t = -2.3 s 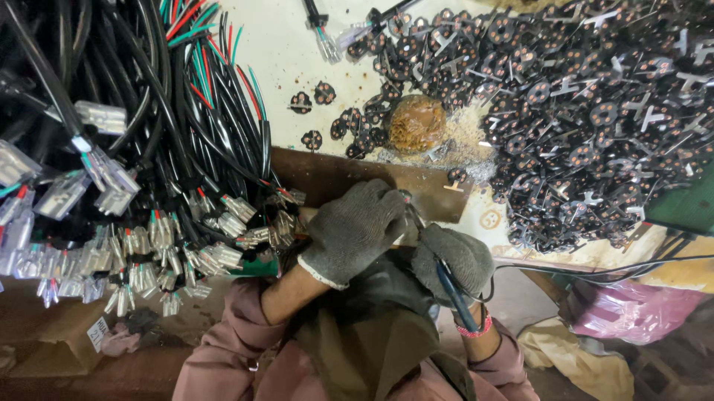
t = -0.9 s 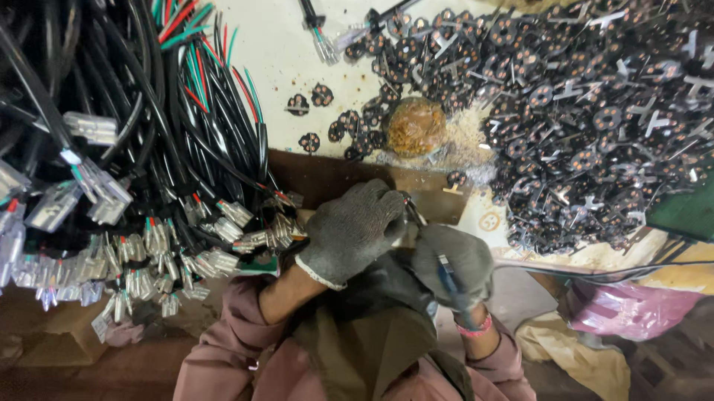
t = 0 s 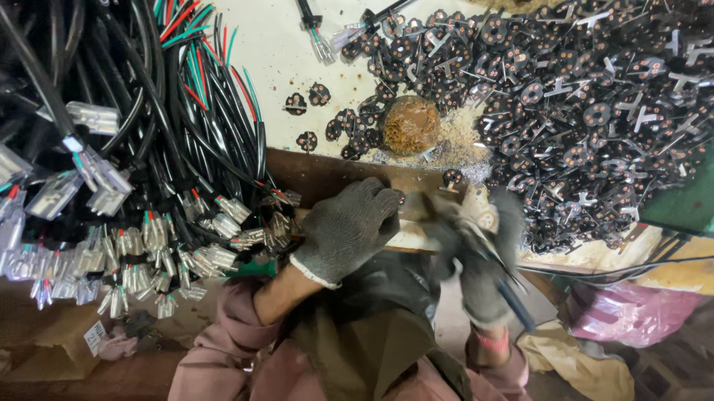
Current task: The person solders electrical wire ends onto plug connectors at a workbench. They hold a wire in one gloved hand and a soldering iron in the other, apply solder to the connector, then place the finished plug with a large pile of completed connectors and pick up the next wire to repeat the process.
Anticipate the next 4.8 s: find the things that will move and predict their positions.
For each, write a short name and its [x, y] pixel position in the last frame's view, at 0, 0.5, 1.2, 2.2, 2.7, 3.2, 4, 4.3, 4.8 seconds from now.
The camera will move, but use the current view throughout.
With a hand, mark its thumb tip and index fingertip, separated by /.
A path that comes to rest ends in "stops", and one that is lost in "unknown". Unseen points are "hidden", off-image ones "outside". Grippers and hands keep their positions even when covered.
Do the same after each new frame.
blue-handled soldering iron: [494, 273] [465, 260] [469, 257] [489, 241] [491, 225] [520, 241] [463, 246] [465, 250] [439, 255]
black cable with clear terminals: hidden hidden hidden [372, 233] [199, 102] [223, 49] stops
black cable with clear terminals: hidden hidden hidden hidden hidden [412, 249] [388, 229] [387, 230] [379, 230]
left hand: [391, 219]/[393, 201] [377, 216]/[376, 205] [406, 224]/[406, 210] [374, 242]/[379, 220] [218, 119]/[200, 86] [381, 272]/[384, 248] [389, 243]/[390, 225] [384, 244]/[386, 228] [381, 233]/[385, 222]
right hand: [466, 239]/[470, 224] [430, 210]/[442, 209] [439, 221]/[461, 214] [466, 202]/[478, 192] [473, 194]/[452, 191] [491, 210]/[480, 193] [409, 226]/[443, 211] [411, 223]/[431, 216] [402, 237]/[425, 219]

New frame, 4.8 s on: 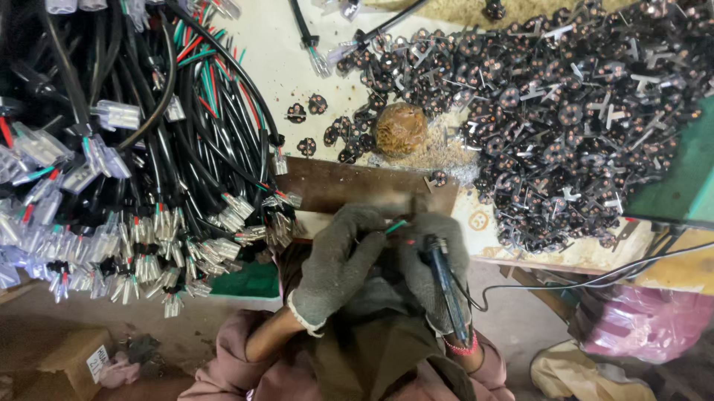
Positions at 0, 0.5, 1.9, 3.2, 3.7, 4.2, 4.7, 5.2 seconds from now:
blue-handled soldering iron: [438, 262] [463, 255] [440, 277] [444, 275] [450, 274] [528, 246] [542, 236] [504, 292]
black cable with clear terminals: [377, 235] [385, 240] [369, 219] [382, 220] [382, 218] hidden hidden hidden
round black connector with metal tab: [437, 178] [437, 178] [394, 205] [403, 201] [401, 201] [404, 199] [406, 197] [409, 195]
left hand: [379, 238]/[383, 227] [397, 245]/[395, 237] [382, 221]/[377, 216] [397, 221]/[396, 205] [394, 221]/[396, 205] [417, 203]/[420, 186] [435, 182]/[444, 152] [405, 209]/[401, 203]
right hand: [401, 246]/[423, 227] [418, 235]/[427, 239] [424, 264]/[433, 250] [422, 255]/[428, 243] [440, 251]/[438, 243] [506, 220]/[505, 206] [540, 213]/[503, 213] [493, 248]/[474, 244]

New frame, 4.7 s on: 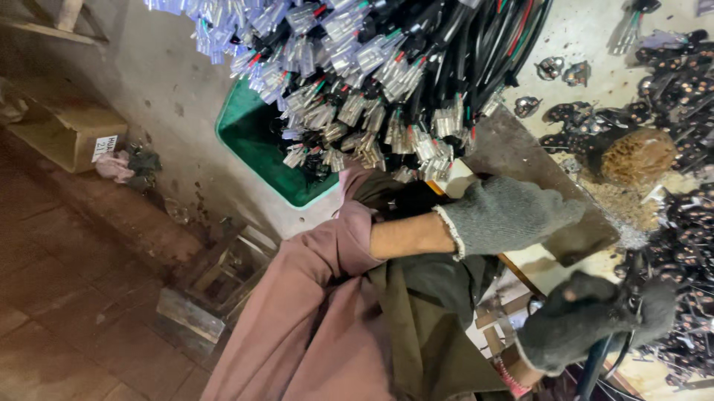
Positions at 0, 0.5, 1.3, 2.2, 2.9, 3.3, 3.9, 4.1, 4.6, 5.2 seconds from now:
blue-handled soldering iron: [608, 334] [561, 358] [522, 281] [521, 273] [526, 270] [526, 268] [529, 270] [527, 270] [533, 273] [487, 299]
black cable with clear terminals: hidden hidden [479, 212] [488, 209] [489, 209] [483, 209] [490, 209] [489, 209] [494, 209] [486, 214]
left hand: [540, 219]/[574, 201] [512, 224]/[513, 217] [489, 227]/[491, 218] [490, 227]/[499, 213] [485, 225]/[501, 213] [484, 224]/[493, 212] [496, 221]/[501, 213] [488, 227]/[499, 215] [499, 221]/[498, 213] [493, 225]/[500, 214]
right hand: [627, 315]/[581, 289] [585, 317]/[555, 299] [514, 240]/[550, 251] [502, 229]/[534, 231] [499, 228]/[537, 225] [502, 228]/[542, 226] [502, 231]/[538, 225] [502, 230]/[532, 224] [508, 229]/[540, 223] [469, 274]/[494, 264]

